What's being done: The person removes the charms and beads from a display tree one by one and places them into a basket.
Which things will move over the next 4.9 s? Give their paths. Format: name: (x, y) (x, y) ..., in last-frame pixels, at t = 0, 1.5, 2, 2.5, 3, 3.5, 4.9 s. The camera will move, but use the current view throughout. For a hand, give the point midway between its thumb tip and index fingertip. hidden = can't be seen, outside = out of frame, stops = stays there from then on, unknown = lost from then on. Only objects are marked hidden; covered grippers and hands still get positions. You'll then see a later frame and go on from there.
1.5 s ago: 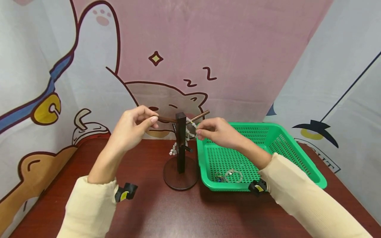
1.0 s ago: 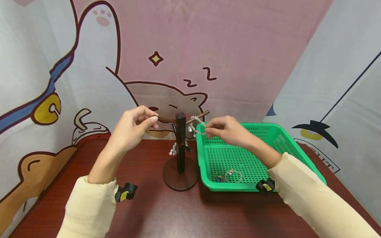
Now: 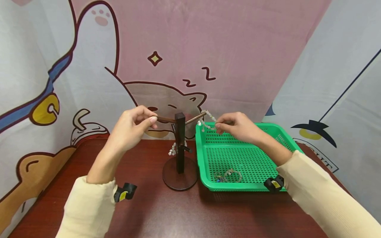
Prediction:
pale bead bracelet with pink charm: (207, 121) (219, 134) (233, 145) (248, 168) (249, 176) (242, 179) (242, 179)
right hand: (220, 128) (230, 130) (244, 141) (259, 165) (262, 177) (259, 173) (233, 156)

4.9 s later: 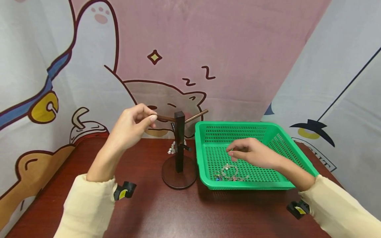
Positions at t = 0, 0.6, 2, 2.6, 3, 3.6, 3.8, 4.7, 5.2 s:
pale bead bracelet with white charms: (173, 147) (173, 147) (173, 147) (173, 147) (173, 147) (173, 147) (176, 147) (188, 146) (192, 149)
left hand: (160, 118) (160, 118) (160, 118) (162, 117) (162, 116) (180, 141) (187, 149) (185, 150) (181, 150)
right hand: (232, 154) (218, 140) (208, 114) (208, 115) (209, 115) (209, 115) (210, 115) (217, 126) (218, 136)

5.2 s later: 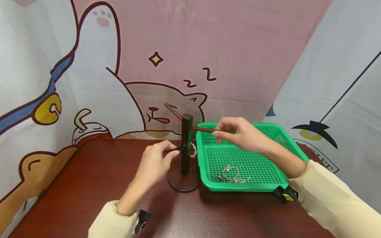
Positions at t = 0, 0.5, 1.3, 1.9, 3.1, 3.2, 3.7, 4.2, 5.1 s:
pale bead bracelet with white charms: (193, 150) (193, 155) (189, 162) (189, 162) (190, 163) (190, 163) (191, 162) (196, 156) (211, 148)
left hand: (182, 151) (175, 149) (168, 145) (167, 145) unknown
right hand: (219, 137) (218, 151) (208, 166) (197, 167) (194, 165) (194, 165) (196, 163) (203, 157) (218, 149)

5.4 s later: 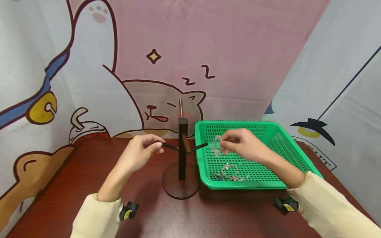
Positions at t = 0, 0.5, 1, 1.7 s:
pale bead bracelet with white charms: (217, 145) (233, 147) (245, 160) (252, 174)
right hand: (224, 146) (241, 147) (255, 158) (261, 174)

